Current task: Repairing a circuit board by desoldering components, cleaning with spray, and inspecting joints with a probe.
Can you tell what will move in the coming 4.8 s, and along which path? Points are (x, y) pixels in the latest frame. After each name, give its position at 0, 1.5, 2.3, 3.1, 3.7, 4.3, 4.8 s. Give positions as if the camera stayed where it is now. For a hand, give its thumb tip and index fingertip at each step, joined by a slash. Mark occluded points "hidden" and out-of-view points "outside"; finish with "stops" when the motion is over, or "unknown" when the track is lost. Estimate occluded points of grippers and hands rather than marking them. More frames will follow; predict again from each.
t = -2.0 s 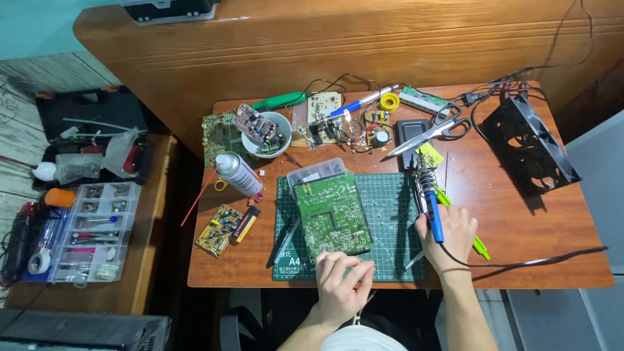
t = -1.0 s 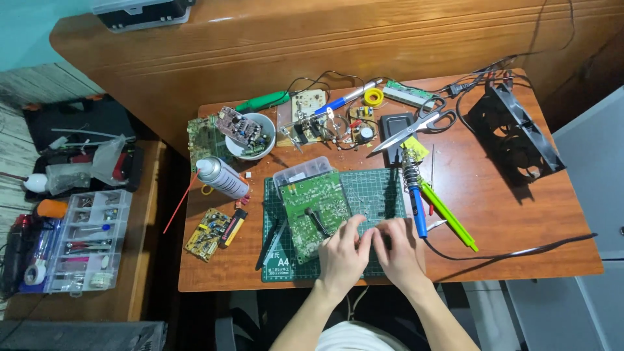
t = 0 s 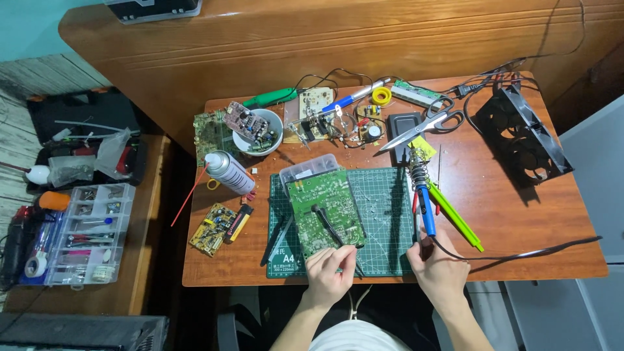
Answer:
thin black brush: (336, 239) (336, 239) (336, 239) (336, 239) (330, 248) (340, 234) (342, 226)
slim gray pen-shaped tool: (418, 229) (398, 220) stops
left hand: (353, 249)/(355, 250) (352, 252)/(352, 251) (351, 253)/(350, 250) (343, 254)/(341, 251) (313, 233)/(297, 214) (316, 237)/(325, 229) (318, 237)/(311, 230)
right hand: (418, 245)/(424, 235) (422, 215)/(424, 215) (417, 212)/(423, 217) (403, 226)/(404, 220) (355, 254)/(358, 252) (350, 226)/(342, 230) (353, 227)/(347, 226)

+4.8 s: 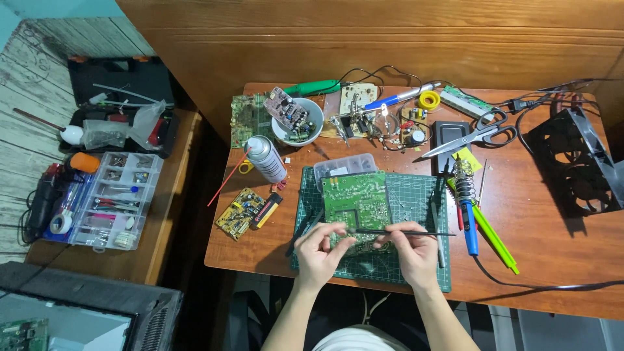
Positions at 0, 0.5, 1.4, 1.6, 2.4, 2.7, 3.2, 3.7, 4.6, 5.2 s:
thin black brush: (402, 232) (407, 230) (422, 238) (423, 241) (429, 245) (411, 265) (401, 260) (391, 257) (386, 255) (392, 255)
left hand: (353, 237)/(346, 228) (361, 236)/(365, 232) (380, 233)/(384, 230) (383, 226)/(385, 229) (350, 202)/(358, 200) (354, 252)/(343, 230) (362, 255)/(346, 231) (361, 256)/(346, 230) (361, 256)/(336, 216) (362, 257)/(342, 220)
right hand: (389, 231)/(382, 229) (399, 228)/(389, 230) (400, 232)/(395, 231) (402, 232)/(397, 230) (415, 239)/(411, 231) (396, 256)/(390, 257) (391, 254)/(384, 251) (384, 252)/(374, 248) (378, 250)/(369, 246) (381, 249)/(374, 246)

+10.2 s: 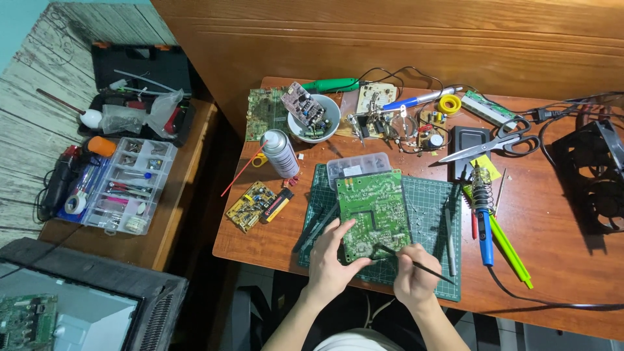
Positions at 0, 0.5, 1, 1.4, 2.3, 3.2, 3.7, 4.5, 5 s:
thin black brush: (413, 263) (402, 262) (407, 261) (407, 261) (413, 261) (405, 256) (415, 259) (401, 259) (402, 260)

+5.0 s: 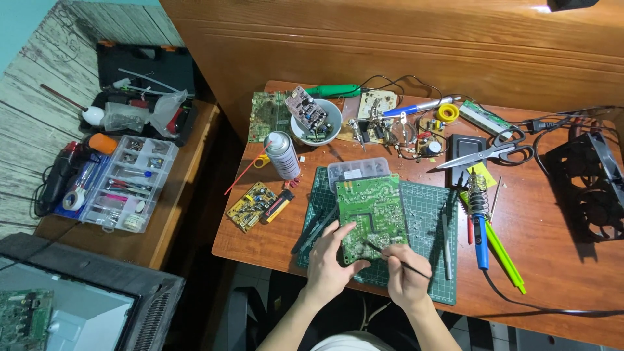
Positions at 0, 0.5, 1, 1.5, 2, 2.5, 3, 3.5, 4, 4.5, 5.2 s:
thin black brush: (400, 262) (412, 264) (407, 264) (410, 270) (411, 270) (423, 274) (420, 270) (414, 236) (341, 206) hidden hidden
spray can with red straw: (282, 156) (282, 156) (282, 156) (282, 156) (282, 156) (282, 156) (282, 155) (359, 241) (376, 229) (408, 249) (409, 281)
large green circuit board: (372, 219) (372, 219) (373, 219) (378, 223) (381, 225) (372, 223) (371, 237) stops
left hand: (368, 263)/(352, 225) (367, 263)/(353, 226) (368, 263)/(353, 225) (365, 262)/(353, 225) (367, 263)/(354, 225) (368, 263)/(350, 222) (299, 167)/(268, 161) (358, 256)/(361, 225) (377, 251)/(377, 223) (334, 224)/(341, 218) (328, 232)/(333, 222)
right hand: (394, 259)/(383, 253) (400, 259)/(390, 255) (399, 261)/(387, 253) (401, 265)/(391, 258) (403, 266)/(392, 262) (412, 269)/(400, 262) (412, 267)/(407, 258) (405, 235)/(407, 231) (385, 246)/(405, 192) (392, 253)/(420, 221) (402, 288)/(389, 257)

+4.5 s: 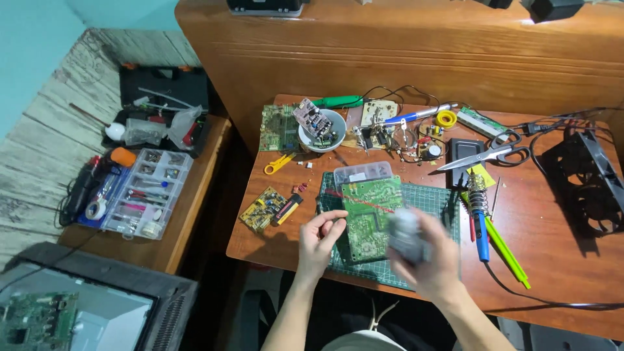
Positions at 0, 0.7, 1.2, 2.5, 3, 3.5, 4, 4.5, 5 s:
thin black brush: hidden hidden hidden (329, 214) (331, 218) (320, 222) (312, 223) (323, 220) (320, 217)
spray can with red straw: (409, 239) (412, 270) (416, 269) (413, 273) (416, 277) (412, 283) (423, 282) (402, 270) (393, 270)
large green circuit board: (373, 216) (373, 216) (383, 227) (371, 196) stops
left hand: (341, 221)/(347, 215) (335, 231)/(340, 221) (354, 221)/(339, 197) (330, 218)/(329, 206) (334, 220)/(325, 202) (329, 222)/(320, 205) (311, 228)/(289, 209) (298, 237)/(275, 214) (299, 241)/(273, 218)
right hand: (396, 245)/(419, 212) (405, 278)/(393, 248) (414, 278)/(398, 248) (400, 280)/(396, 254) (404, 285)/(402, 259) (402, 293)/(397, 264) (409, 289)/(408, 262) (390, 274)/(388, 250) (382, 275)/(379, 251)

